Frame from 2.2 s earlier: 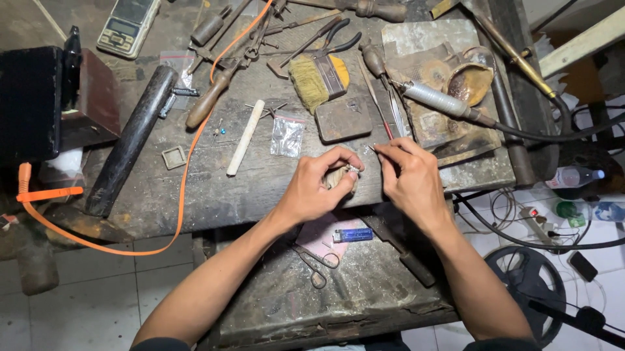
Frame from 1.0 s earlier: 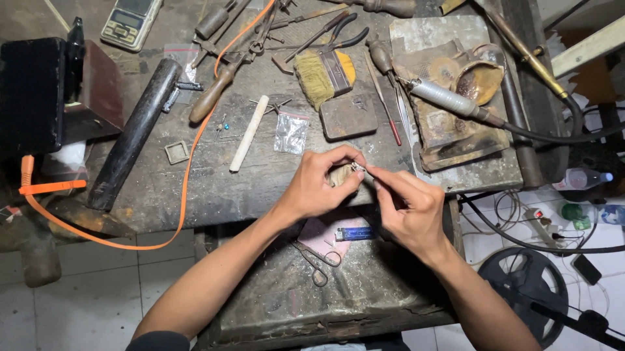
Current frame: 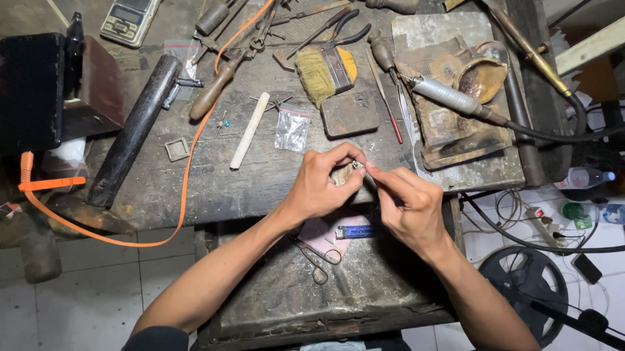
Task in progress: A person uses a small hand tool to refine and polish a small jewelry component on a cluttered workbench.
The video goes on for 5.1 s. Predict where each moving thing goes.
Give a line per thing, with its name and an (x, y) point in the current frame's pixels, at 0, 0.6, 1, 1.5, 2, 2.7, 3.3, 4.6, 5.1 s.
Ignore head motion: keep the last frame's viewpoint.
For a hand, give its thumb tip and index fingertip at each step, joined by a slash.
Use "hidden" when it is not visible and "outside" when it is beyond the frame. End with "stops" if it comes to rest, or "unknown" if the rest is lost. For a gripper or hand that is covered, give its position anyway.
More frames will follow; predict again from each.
small thin metal hand tool: (371, 177) (371, 180) (370, 149) (369, 113) (366, 108) (391, 150) (383, 151) (372, 172) (372, 177)
right hand: (378, 180)/(365, 175) (385, 184)/(366, 183) (397, 161)/(382, 150) (378, 116)/(365, 109) (375, 113)/(363, 109) (399, 157)/(388, 146) (388, 154)/(377, 149) (381, 179)/(369, 169) (383, 181)/(370, 173)

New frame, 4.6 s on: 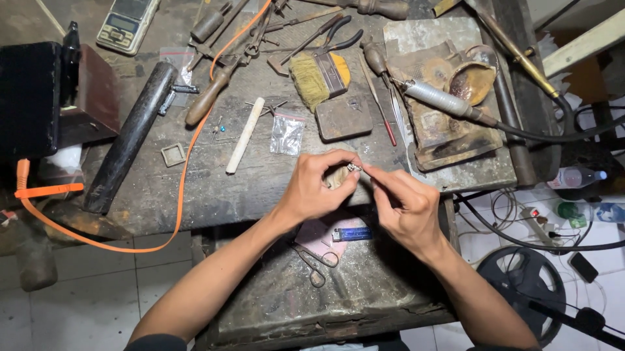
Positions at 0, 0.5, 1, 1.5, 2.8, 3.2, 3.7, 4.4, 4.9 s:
small thin metal hand tool: (366, 175) (367, 180) (365, 181) (365, 182) (363, 114) (364, 116) (381, 159) stops
right hand: (375, 181)/(363, 172) (377, 184)/(364, 176) (377, 185)/(363, 178) (378, 185)/(362, 179) (373, 120)/(361, 116) (375, 122)/(360, 115) (391, 165)/(379, 156) (385, 162)/(376, 156) (386, 166)/(375, 159)

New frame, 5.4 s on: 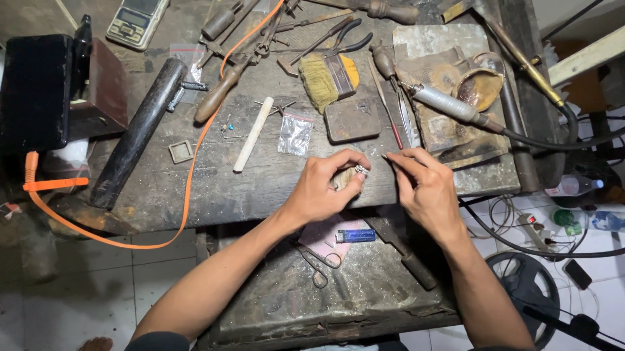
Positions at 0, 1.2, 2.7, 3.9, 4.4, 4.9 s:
small thin metal hand tool: (390, 162) (377, 184) (373, 186) (370, 115) (386, 159) (389, 155)
right hand: (397, 164)/(386, 159) (382, 184)/(371, 179) (381, 190)/(369, 190) (382, 124)/(368, 117) (392, 165)/(381, 156) (394, 159)/(386, 152)

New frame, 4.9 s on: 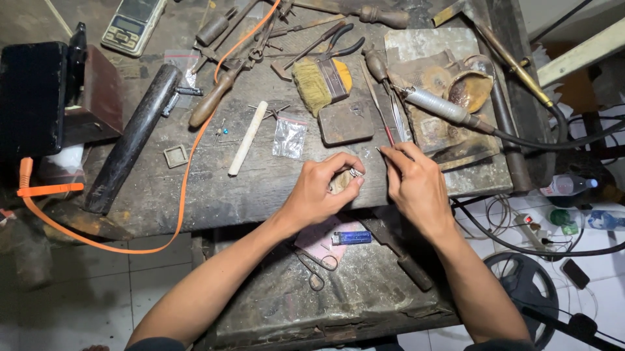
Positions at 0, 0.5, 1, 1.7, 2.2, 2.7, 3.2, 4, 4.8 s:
small thin metal hand tool: (384, 156) (386, 156) (388, 185) (373, 184) (371, 185) (369, 187) (370, 189) (369, 188) (375, 137)
right hand: (389, 160)/(381, 153) (391, 159)/(383, 152) (391, 189)/(379, 179) (380, 188)/(366, 180) (380, 190)/(367, 182) (381, 190)/(365, 183) (378, 194)/(364, 185) (376, 191)/(361, 185) (383, 147)/(370, 134)

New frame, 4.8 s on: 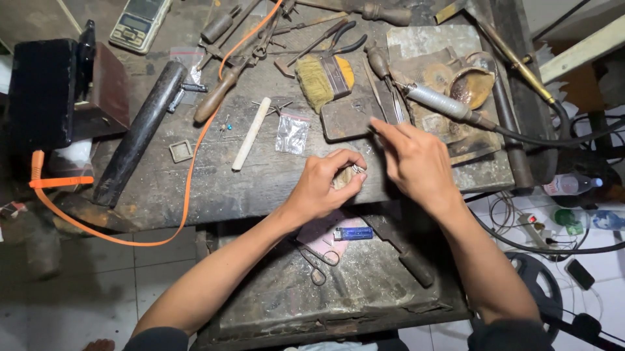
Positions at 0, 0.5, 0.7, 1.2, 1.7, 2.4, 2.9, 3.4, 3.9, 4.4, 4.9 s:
small thin metal hand tool: (377, 133) (368, 116) (384, 132) (380, 152) (379, 158) (379, 157) (381, 158) (379, 157) (381, 158) (390, 162) (371, 173)
right hand: (385, 142)/(373, 129) (376, 123)/(366, 120) (395, 141)/(378, 126) (388, 158)/(375, 152) (385, 164)/(376, 158) (385, 163)/(374, 157) (386, 162)/(376, 157) (384, 160)/(373, 156) (384, 162)/(375, 157) (391, 167)/(382, 158) (380, 181)/(369, 174)

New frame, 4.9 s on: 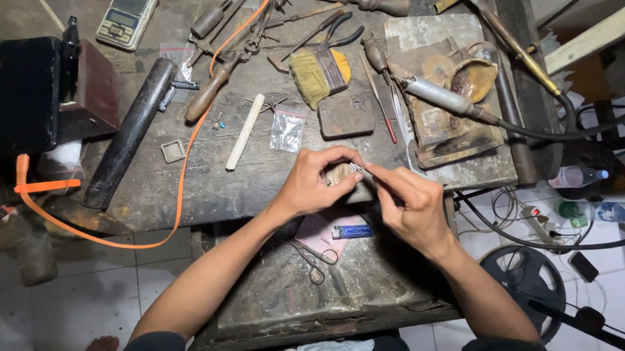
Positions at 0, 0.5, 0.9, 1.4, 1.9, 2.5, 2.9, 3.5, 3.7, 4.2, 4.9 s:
small thin metal hand tool: (367, 173) (366, 175) (367, 176) (366, 176) (367, 179) (365, 181) (378, 178) (368, 183) (366, 185) (366, 184) (376, 130)
right hand: (377, 180)/(365, 174) (379, 180)/(365, 176) (379, 180)/(364, 176) (377, 178)/(362, 174) (379, 181)/(363, 183) (385, 198)/(363, 176) (389, 180)/(371, 176) (378, 183)/(363, 181) (376, 184)/(361, 183) (378, 183)/(361, 184) (389, 135)/(372, 127)

